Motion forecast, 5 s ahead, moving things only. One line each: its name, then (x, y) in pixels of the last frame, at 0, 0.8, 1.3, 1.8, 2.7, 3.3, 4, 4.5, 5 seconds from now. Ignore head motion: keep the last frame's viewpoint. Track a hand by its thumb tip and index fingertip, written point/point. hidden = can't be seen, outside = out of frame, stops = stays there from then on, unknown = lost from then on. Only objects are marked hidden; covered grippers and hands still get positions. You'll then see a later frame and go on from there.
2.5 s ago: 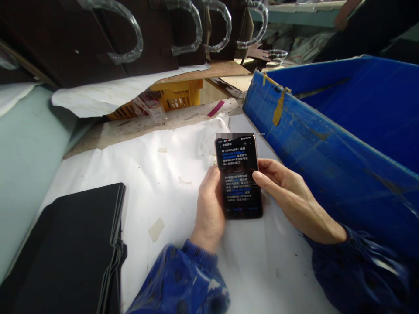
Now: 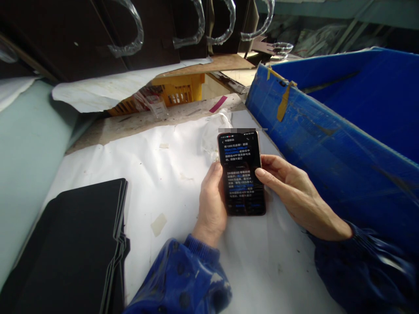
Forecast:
black smartphone: (242, 173) (241, 172) (241, 172) (240, 172) (240, 171) (240, 171) (235, 169) (223, 168) (223, 167)
left hand: (220, 160)/(234, 160) (220, 159)/(235, 159) (220, 160)/(235, 160) (217, 160)/(232, 162) (219, 160)/(235, 161) (219, 160)/(238, 160) (211, 160)/(228, 158) (199, 161)/(213, 159) (200, 160)/(215, 158)
right hand: (253, 165)/(248, 161) (253, 166)/(248, 160) (252, 166)/(245, 159) (251, 166)/(241, 156) (251, 166)/(243, 155) (252, 166)/(244, 155) (247, 172)/(240, 155) (238, 199)/(232, 168) (240, 195)/(234, 168)

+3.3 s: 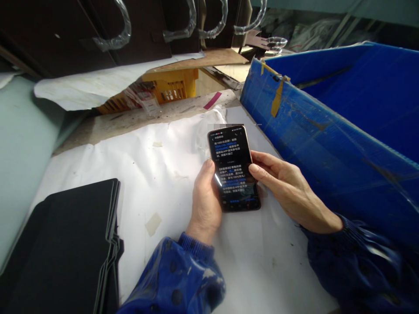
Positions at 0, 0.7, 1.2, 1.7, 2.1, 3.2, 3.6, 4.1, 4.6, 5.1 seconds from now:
black smartphone: (234, 168) (228, 166) (217, 165) (217, 164) (218, 164) (217, 165) (218, 164) (220, 163) (222, 164) (224, 163)
left hand: (213, 157)/(231, 156) (205, 157)/(221, 155) (193, 159)/(207, 156) (194, 157)/(209, 155) (194, 159)/(208, 156) (195, 158)/(210, 154) (196, 157)/(210, 152) (197, 157)/(215, 151) (199, 157)/(214, 153) (202, 156)/(219, 152)
right hand: (245, 162)/(238, 152) (240, 169)/(235, 152) (232, 196)/(226, 165) (234, 192)/(228, 165) (235, 192)/(229, 164) (232, 188)/(226, 164) (231, 181)/(226, 164) (242, 166)/(234, 156) (241, 165)/(234, 155) (240, 168)/(238, 158)

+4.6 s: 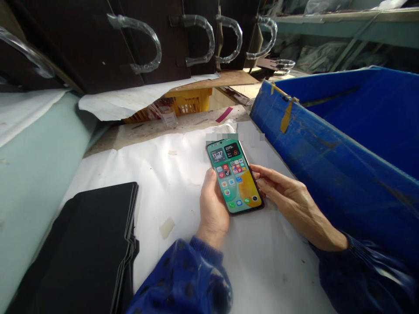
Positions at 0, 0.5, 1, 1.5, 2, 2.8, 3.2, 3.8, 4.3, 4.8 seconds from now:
right hand: (253, 178)/(245, 167) (252, 180)/(249, 170) (245, 194)/(248, 170) (247, 190)/(249, 169) stops

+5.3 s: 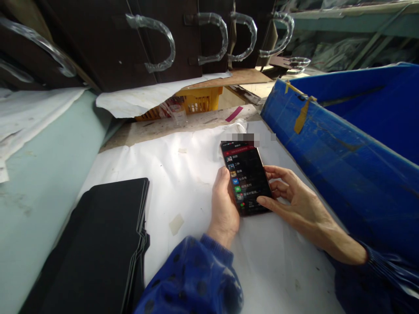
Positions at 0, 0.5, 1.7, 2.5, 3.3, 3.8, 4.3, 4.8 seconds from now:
right hand: (254, 194)/(261, 170) (255, 195)/(261, 171) (254, 193)/(261, 170) (255, 192)/(261, 169) (260, 188)/(262, 171) stops

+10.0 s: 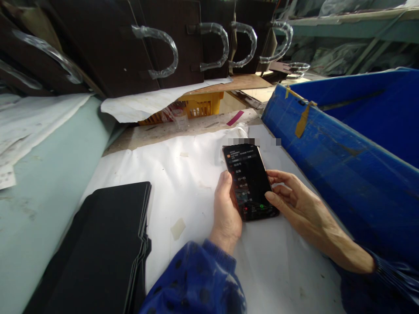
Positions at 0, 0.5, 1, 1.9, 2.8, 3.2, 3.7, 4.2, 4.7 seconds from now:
black smartphone: (250, 182) (250, 182) (247, 181) (246, 180) (249, 179) (252, 182) (260, 184) stops
left hand: (228, 169)/(245, 168) (227, 170)/(242, 168) (225, 169)/(236, 169) (226, 168)/(238, 169) (226, 170)/(241, 168) (231, 169)/(244, 171) (242, 171)/(250, 176) (245, 171)/(253, 177) (245, 171)/(254, 174)
right hand: (264, 190)/(264, 175) (262, 191)/(262, 174) (258, 206)/(256, 177) (260, 198)/(256, 178) (258, 196)/(257, 179) (266, 186)/(262, 171) (267, 189)/(263, 162) (267, 186)/(266, 157) (292, 173)/(281, 151)

